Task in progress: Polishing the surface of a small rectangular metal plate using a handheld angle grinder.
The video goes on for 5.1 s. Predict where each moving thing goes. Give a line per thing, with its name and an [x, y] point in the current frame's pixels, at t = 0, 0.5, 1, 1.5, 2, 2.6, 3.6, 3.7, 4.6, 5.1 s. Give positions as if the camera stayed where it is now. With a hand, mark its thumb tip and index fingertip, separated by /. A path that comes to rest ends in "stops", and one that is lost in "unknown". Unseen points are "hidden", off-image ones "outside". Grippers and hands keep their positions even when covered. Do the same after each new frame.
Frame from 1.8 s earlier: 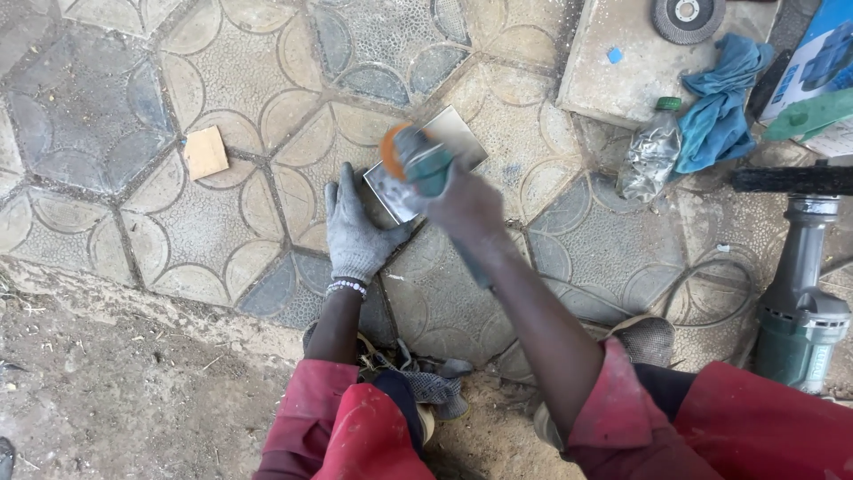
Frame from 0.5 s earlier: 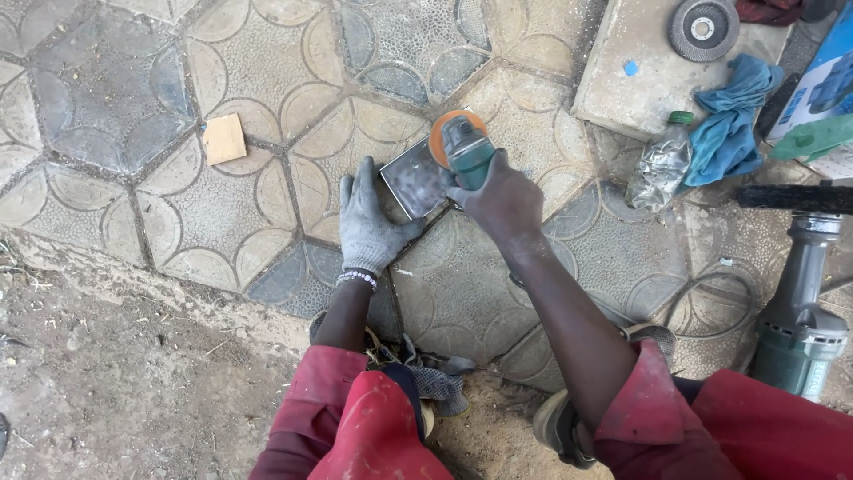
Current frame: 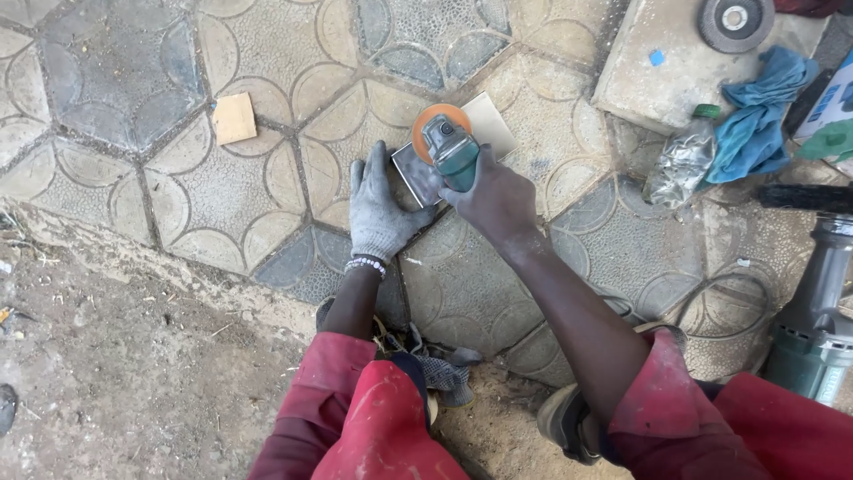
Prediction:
green angle grinder with orange disc: [460, 164] [464, 155] [461, 153] [452, 164] [478, 139] [442, 183] [369, 220] stops
small blue piece of polishing compound: [656, 57] [656, 57] [656, 57] [656, 57] [656, 57] [656, 57] [665, 62] [666, 64] [456, 140] [457, 134]
left hand: [433, 214]/[381, 145] [434, 214]/[382, 144] [433, 213]/[383, 144] [431, 214]/[383, 147] [436, 213]/[383, 144] [495, 265]/[473, 232] [414, 257]/[382, 250] [413, 252]/[377, 250] [406, 250]/[361, 246] [410, 253]/[364, 247]
right hand: [451, 188]/[484, 154] [451, 181]/[487, 148] [448, 180]/[479, 148] [441, 190]/[467, 160] [451, 167]/[492, 144] [396, 217]/[434, 183] [665, 72]/[676, 67] [670, 71]/[679, 72] [477, 163]/[456, 146] [452, 173]/[436, 142]

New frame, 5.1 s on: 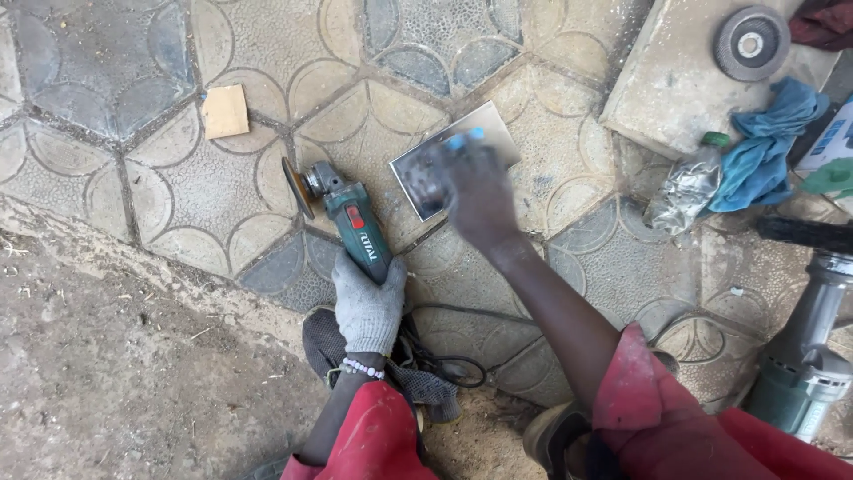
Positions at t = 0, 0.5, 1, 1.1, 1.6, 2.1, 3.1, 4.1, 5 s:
green angle grinder with orange disc: [356, 224] [340, 211] [340, 211] [340, 211] [340, 211] [340, 211] [356, 219] [351, 216] [524, 195]
small blue piece of polishing compound: [454, 141] [453, 114] [458, 132] [459, 136] [464, 156] [467, 162] [472, 172] [666, 78] [666, 78]
left hand: [398, 260]/[350, 251] [432, 245]/[393, 189] [437, 211]/[404, 148] [437, 211]/[403, 148] [436, 209]/[406, 151] [437, 207]/[407, 150] [407, 273]/[394, 250] [401, 252]/[363, 224] [431, 227]/[390, 148]
right hand: [446, 181]/[432, 148] [497, 132]/[479, 111] [451, 112]/[458, 124] [465, 98]/[472, 113] [490, 164]/[475, 167] [456, 203]/[437, 180] [475, 185]/[477, 173] [602, 128]/[580, 136] [484, 218]/[511, 195]

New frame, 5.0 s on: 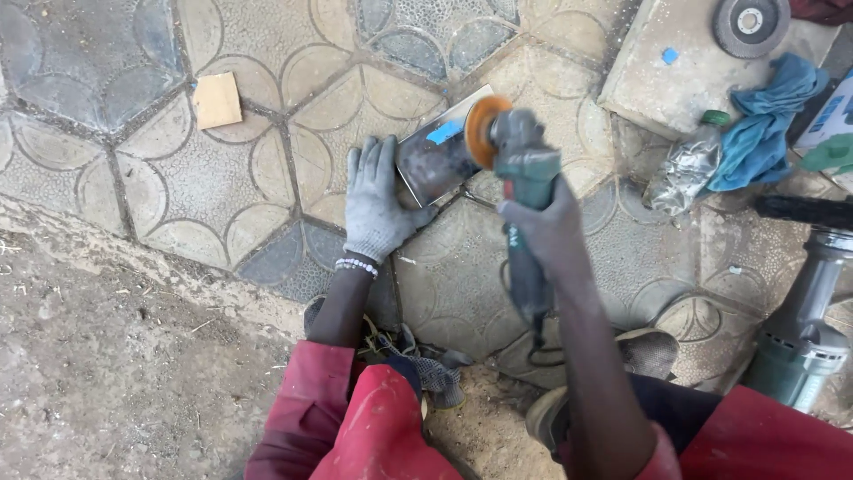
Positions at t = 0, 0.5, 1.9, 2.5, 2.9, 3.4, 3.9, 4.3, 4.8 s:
green angle grinder with orange disc: [530, 180] [497, 207] [487, 201] [571, 178] [557, 165] [486, 210] [481, 213] [474, 214] [526, 182]
right hand: [491, 205]/[517, 181] [465, 227]/[500, 212] [457, 223]/[488, 206] [531, 190]/[554, 180] [527, 187]/[565, 172] [471, 230]/[503, 210] [465, 233]/[495, 210] [460, 232]/[489, 210] [490, 209]/[532, 189]

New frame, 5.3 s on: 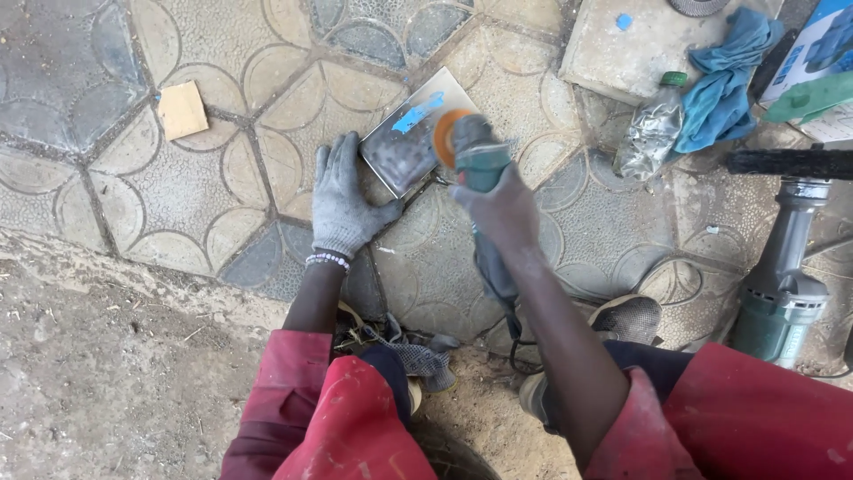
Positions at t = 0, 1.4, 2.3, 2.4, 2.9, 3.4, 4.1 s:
green angle grinder with orange disc: [484, 169] [482, 161] [460, 171] [478, 154] [484, 156] [436, 184] [478, 151]
right hand: [450, 196]/[486, 172] [459, 187]/[491, 164] [434, 197]/[463, 173] [453, 182]/[483, 158] [459, 187]/[485, 163] [419, 211]/[439, 183] [460, 180]/[488, 158]

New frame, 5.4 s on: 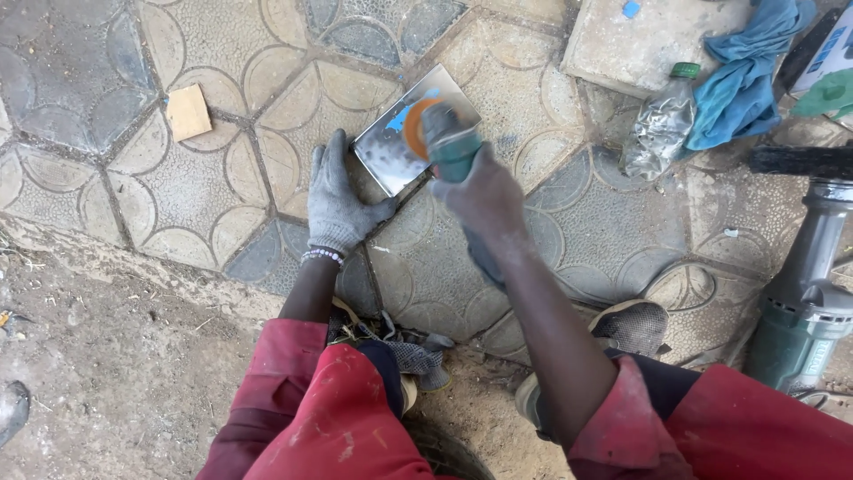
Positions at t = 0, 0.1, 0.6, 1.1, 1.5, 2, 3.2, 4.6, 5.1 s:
green angle grinder with orange disc: [457, 157] [431, 180] [452, 156] [469, 144] [432, 167] [412, 187] [589, 103] [443, 163] [444, 166]
right hand: [434, 187]/[465, 159] [416, 210]/[441, 178] [431, 188]/[459, 160] [452, 174]/[485, 143] [413, 195]/[439, 167] [405, 216]/[432, 182] [549, 140]/[560, 119] [430, 199]/[452, 171] [427, 200]/[449, 168]

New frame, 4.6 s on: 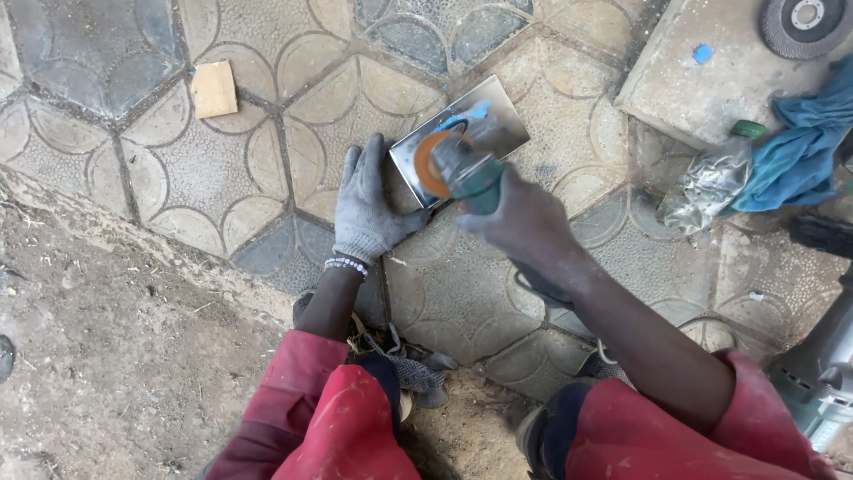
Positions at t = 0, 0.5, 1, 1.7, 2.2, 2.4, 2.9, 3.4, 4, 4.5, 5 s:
green angle grinder with orange disc: [480, 184] [480, 187] [482, 185] [531, 159] [512, 158] [502, 161] [518, 142] [517, 141] [528, 147] [562, 173] [543, 124]
right hand: [461, 221]/[486, 191] [458, 221]/[483, 189] [465, 219]/[486, 185] [504, 196]/[530, 169] [485, 195]/[513, 165] [478, 196]/[504, 169] [493, 178]/[525, 147] [489, 178]/[520, 149] [504, 183]/[537, 154] [536, 211]/[568, 176] [514, 165]/[544, 126]

